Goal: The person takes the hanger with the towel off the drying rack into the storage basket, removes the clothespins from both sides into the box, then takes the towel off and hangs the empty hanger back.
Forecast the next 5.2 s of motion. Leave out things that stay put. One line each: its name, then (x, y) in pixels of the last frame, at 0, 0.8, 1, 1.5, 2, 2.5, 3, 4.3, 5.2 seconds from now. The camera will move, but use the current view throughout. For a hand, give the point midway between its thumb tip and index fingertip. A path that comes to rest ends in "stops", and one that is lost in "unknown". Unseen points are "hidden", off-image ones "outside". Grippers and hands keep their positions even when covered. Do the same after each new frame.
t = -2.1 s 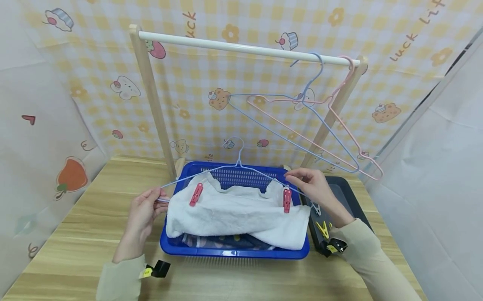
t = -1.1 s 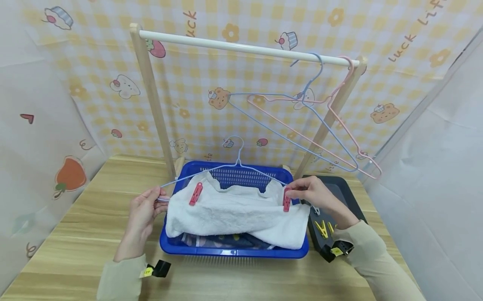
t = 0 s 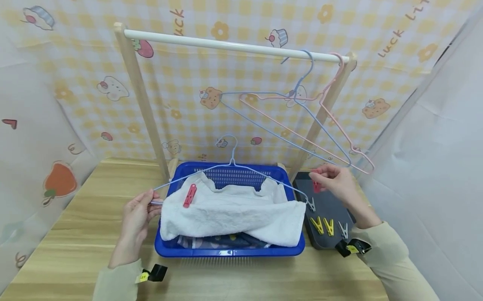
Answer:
red clothespin: (317, 185) (330, 194) (329, 195) (327, 201) (325, 205) stops
right hand: (310, 175) (324, 188) (324, 192) (324, 200) (321, 201) (321, 201) (322, 190) (278, 177) (219, 186)

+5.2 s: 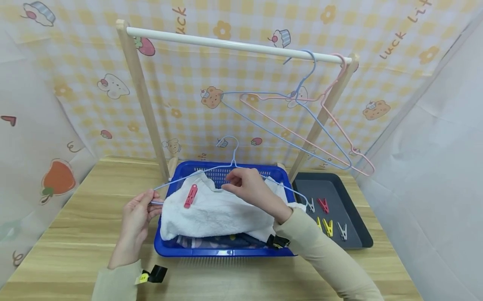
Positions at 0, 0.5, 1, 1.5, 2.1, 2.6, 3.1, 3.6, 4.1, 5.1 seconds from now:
red clothespin: (190, 196) (191, 197) (192, 198) (192, 199) (210, 181) (262, 179) (293, 185) (319, 190) (328, 196) (339, 207)
right hand: (220, 186) (194, 192) (187, 194) (187, 192) (205, 176) (255, 174) (287, 179) (314, 184) (324, 189) (335, 205)

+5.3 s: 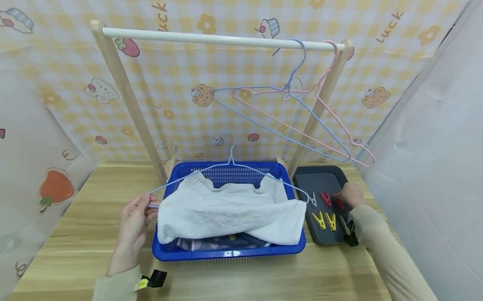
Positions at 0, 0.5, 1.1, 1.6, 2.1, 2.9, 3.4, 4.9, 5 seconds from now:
blue wire hanger: (231, 163) (231, 163) (230, 162) (229, 156) (229, 156) (221, 158) (209, 149) (205, 145) (206, 145)
white towel: (231, 212) (232, 212) (231, 212) (230, 209) (230, 209) (227, 209) (223, 204) stops
left hand: (147, 196) (147, 196) (147, 195) (145, 193) (150, 192) (154, 200) (141, 195) (132, 195) (132, 195)
right hand: (336, 200) (336, 204) (331, 190) (305, 200) (294, 192) (291, 185) (288, 211) (281, 192) (282, 189)

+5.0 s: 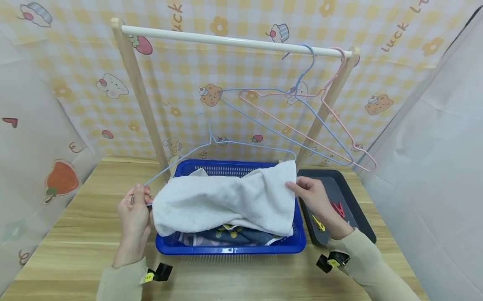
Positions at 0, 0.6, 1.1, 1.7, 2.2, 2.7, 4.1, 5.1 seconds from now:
blue wire hanger: (213, 143) (205, 139) (214, 141) (211, 139) (219, 144) (208, 139) (202, 134) (228, 155)
white towel: (228, 201) (229, 197) (232, 201) (236, 200) (235, 206) (229, 202) (236, 211) (233, 210)
right hand: (285, 189) (280, 222) (276, 188) (285, 205) (279, 185) (280, 211) (280, 207) (303, 170)

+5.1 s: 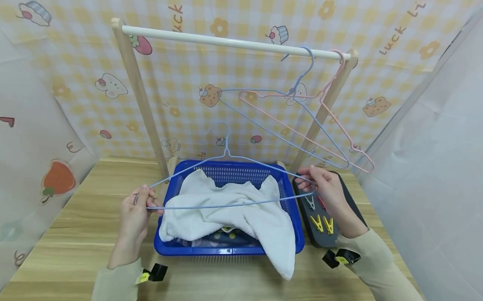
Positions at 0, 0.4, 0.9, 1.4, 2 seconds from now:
blue wire hanger: (227, 156) (233, 159) (242, 136) (274, 77) hidden
left hand: (146, 190) (151, 192) (148, 189) (159, 198) unknown
right hand: (302, 171) (296, 181) (316, 162) (337, 128) unknown

